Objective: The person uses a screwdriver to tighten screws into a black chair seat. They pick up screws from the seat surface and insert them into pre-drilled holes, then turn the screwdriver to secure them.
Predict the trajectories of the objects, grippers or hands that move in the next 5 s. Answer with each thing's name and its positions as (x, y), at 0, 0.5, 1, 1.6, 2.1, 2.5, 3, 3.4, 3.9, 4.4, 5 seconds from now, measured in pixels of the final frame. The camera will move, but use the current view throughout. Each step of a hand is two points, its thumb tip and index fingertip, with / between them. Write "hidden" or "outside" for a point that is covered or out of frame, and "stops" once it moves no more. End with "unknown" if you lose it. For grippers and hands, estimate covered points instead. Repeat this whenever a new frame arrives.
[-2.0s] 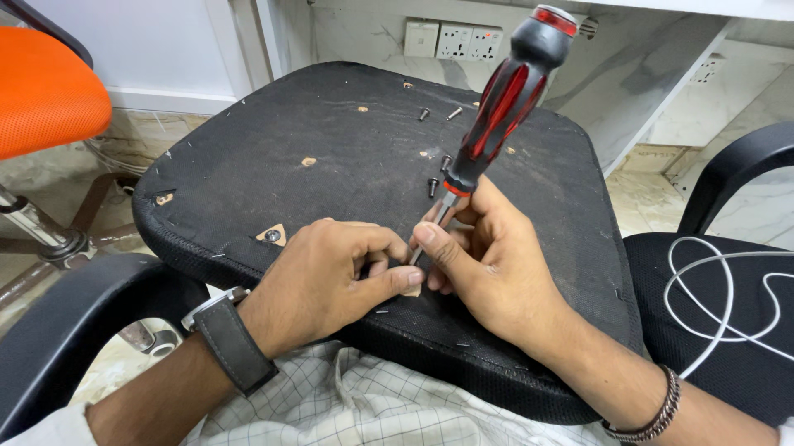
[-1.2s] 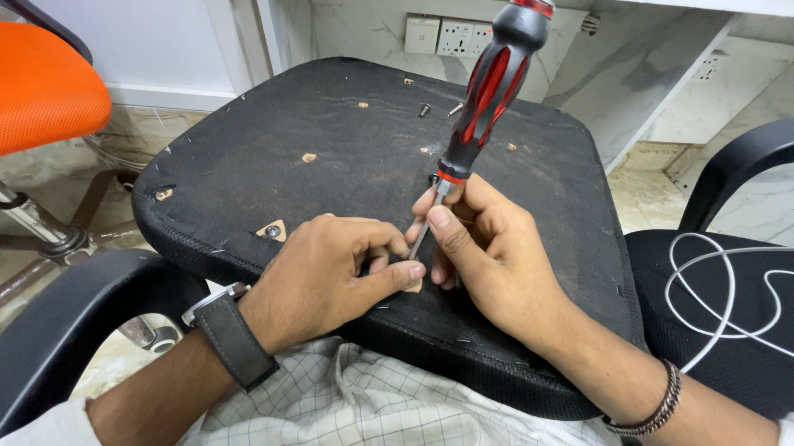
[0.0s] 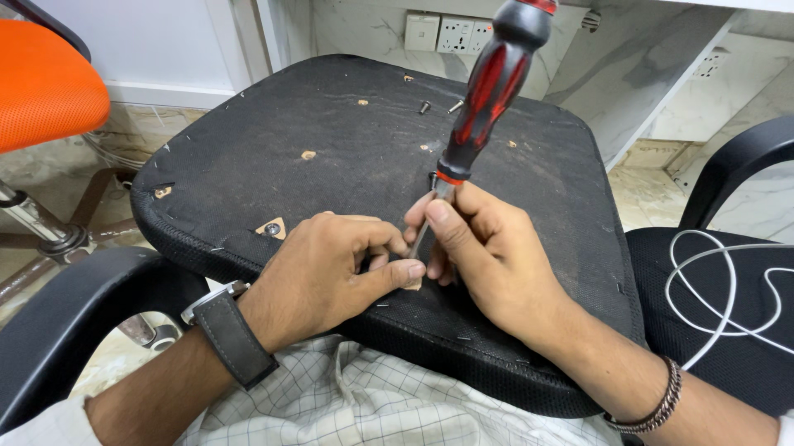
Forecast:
red and black screwdriver: (470, 131) (488, 143) (489, 143) (474, 139) (451, 128) (466, 134) (458, 131) (459, 131) (470, 139) (486, 140) (488, 143)
right hand: (434, 207)/(413, 223) (430, 213)/(412, 228) (420, 226)/(426, 232) (422, 223)/(418, 229) (425, 225)/(404, 220) (419, 229)/(407, 224) (425, 223)/(403, 213) (420, 228)/(404, 214) (416, 237)/(411, 226) (444, 207)/(408, 207) (427, 215)/(418, 230)

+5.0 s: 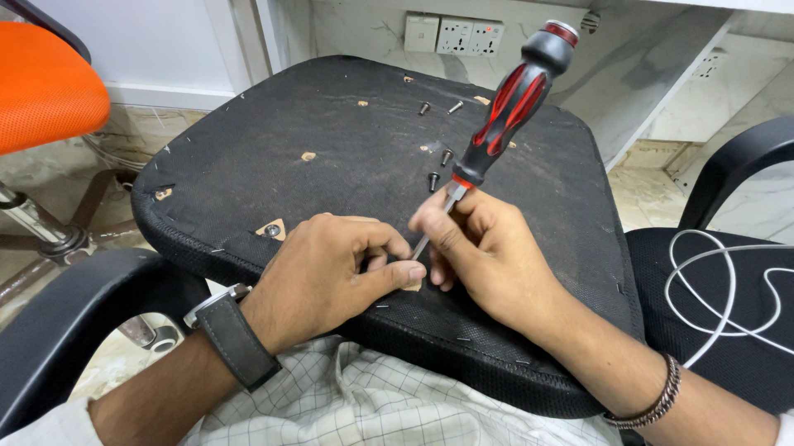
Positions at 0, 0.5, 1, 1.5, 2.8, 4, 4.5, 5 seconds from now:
red and black screwdriver: (486, 142) (487, 141) (498, 144) (477, 140) (469, 136) (475, 142) (473, 144) (481, 151)
right hand: (426, 215)/(417, 230) (425, 220)/(429, 227) (424, 223)/(428, 228) (426, 219)/(416, 229) (423, 218)/(411, 224) (419, 226)/(417, 231) (414, 229)/(414, 232) (416, 235)/(423, 244)

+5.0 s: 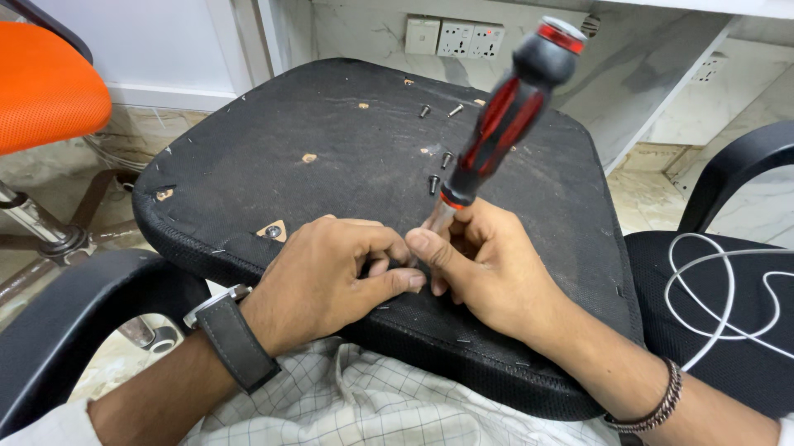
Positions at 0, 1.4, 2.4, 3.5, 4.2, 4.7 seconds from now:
right hand: (416, 237)/(423, 246) (422, 224)/(420, 235) (427, 225)/(409, 233) (431, 219)/(416, 225) (441, 215)/(411, 218) (425, 222)/(423, 227)

